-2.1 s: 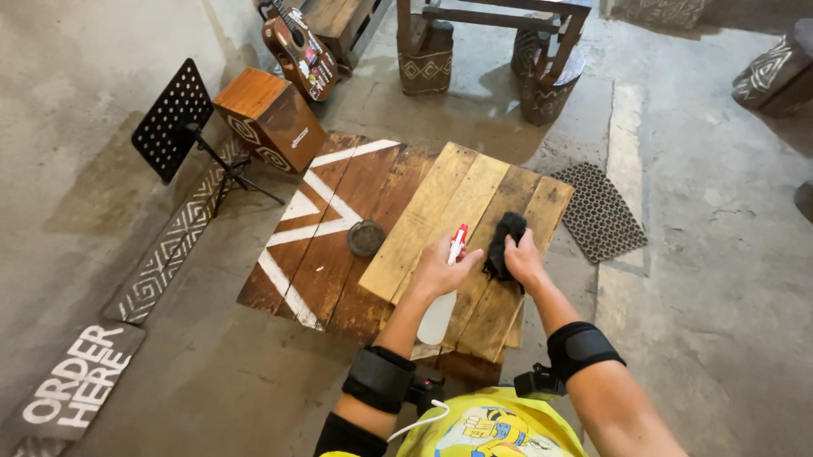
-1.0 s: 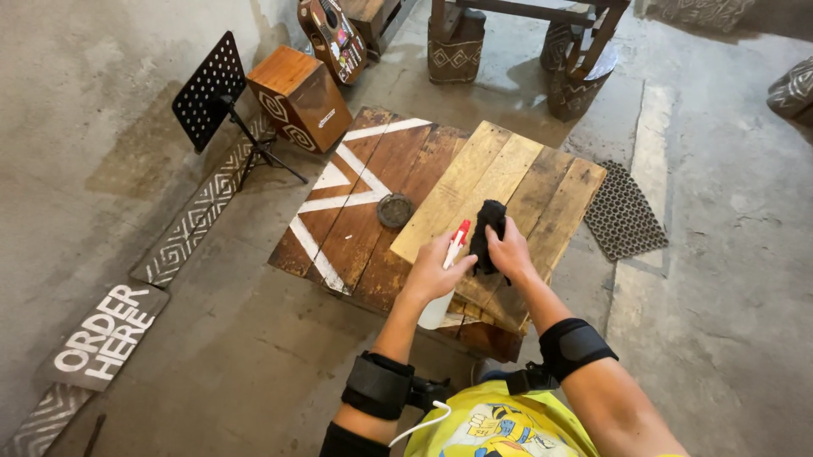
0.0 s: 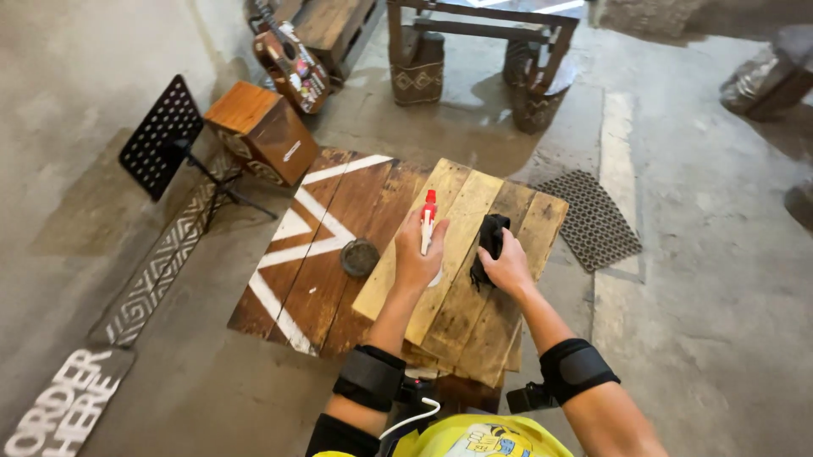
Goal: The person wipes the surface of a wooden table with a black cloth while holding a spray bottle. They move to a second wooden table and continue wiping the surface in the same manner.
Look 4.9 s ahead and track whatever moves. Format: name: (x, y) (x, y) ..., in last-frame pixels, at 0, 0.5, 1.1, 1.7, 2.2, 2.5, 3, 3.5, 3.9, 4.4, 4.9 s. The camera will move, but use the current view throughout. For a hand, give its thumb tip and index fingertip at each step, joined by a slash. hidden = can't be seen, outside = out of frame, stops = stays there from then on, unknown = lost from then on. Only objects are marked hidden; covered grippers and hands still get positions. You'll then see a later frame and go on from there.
white spray bottle with red nozzle: (428, 236) (436, 211) (405, 208) (390, 212) (401, 215) (396, 211) (399, 213) (412, 204) (416, 206) (409, 214) (386, 224)
black cloth: (489, 244) (528, 220) (500, 200) (436, 203) (443, 180) (410, 199) (418, 178) (456, 193) (494, 209) (531, 229) (451, 197)
left hand: (445, 221)/(435, 210) (453, 201)/(447, 191) (418, 197)/(415, 187) (398, 199)/(397, 190) (411, 204)/(411, 199) (406, 198)/(407, 193) (409, 201)/(409, 197) (420, 195)/(420, 181) (426, 196)/(427, 188) (417, 201)/(418, 191) (395, 212)/(395, 200)
right hand: (480, 248)/(504, 227) (517, 230)/(542, 212) (484, 215)/(510, 195) (446, 228)/(437, 192) (452, 201)/(447, 168) (435, 228)/(412, 200) (427, 200)/(414, 172) (464, 209)/(462, 184) (502, 227)/(500, 199) (518, 239)/(537, 219) (448, 215)/(458, 184)

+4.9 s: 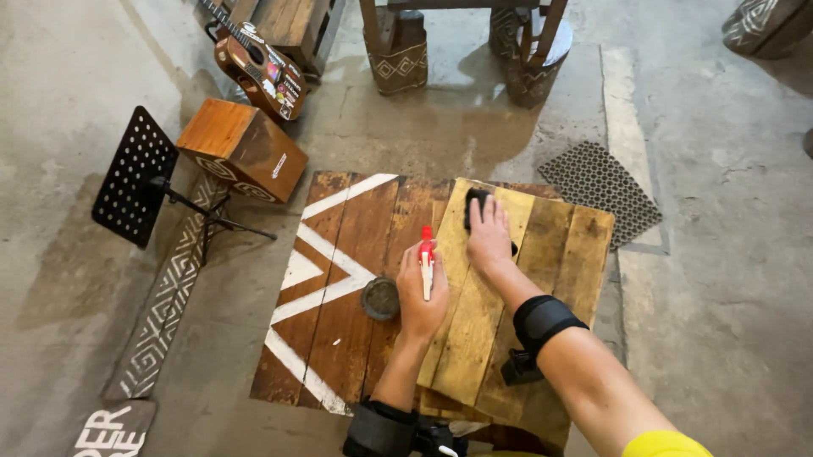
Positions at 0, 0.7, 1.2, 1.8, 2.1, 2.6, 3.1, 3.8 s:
white spray bottle with red nozzle: (427, 270) (444, 275) (442, 271) (435, 271) (434, 273) (457, 257) (453, 262) (404, 281)
black cloth: (476, 209) (438, 235) (487, 226) (462, 230) (465, 233) (477, 256) (491, 223) (443, 269)
left hand: (434, 255)/(432, 241) (454, 257)/(448, 243) (450, 256)/(447, 243) (442, 254)/(440, 245) (440, 256)/(439, 249) (465, 243)/(460, 233) (464, 245)/(462, 237) (410, 266)/(404, 255)
right hand: (476, 230)/(481, 195) (465, 265)/(444, 243) (497, 242)/(494, 216) (479, 246)/(467, 217) (483, 248)/(463, 227) (492, 266)/(470, 244) (509, 245)/(487, 213) (463, 288)/(440, 258)

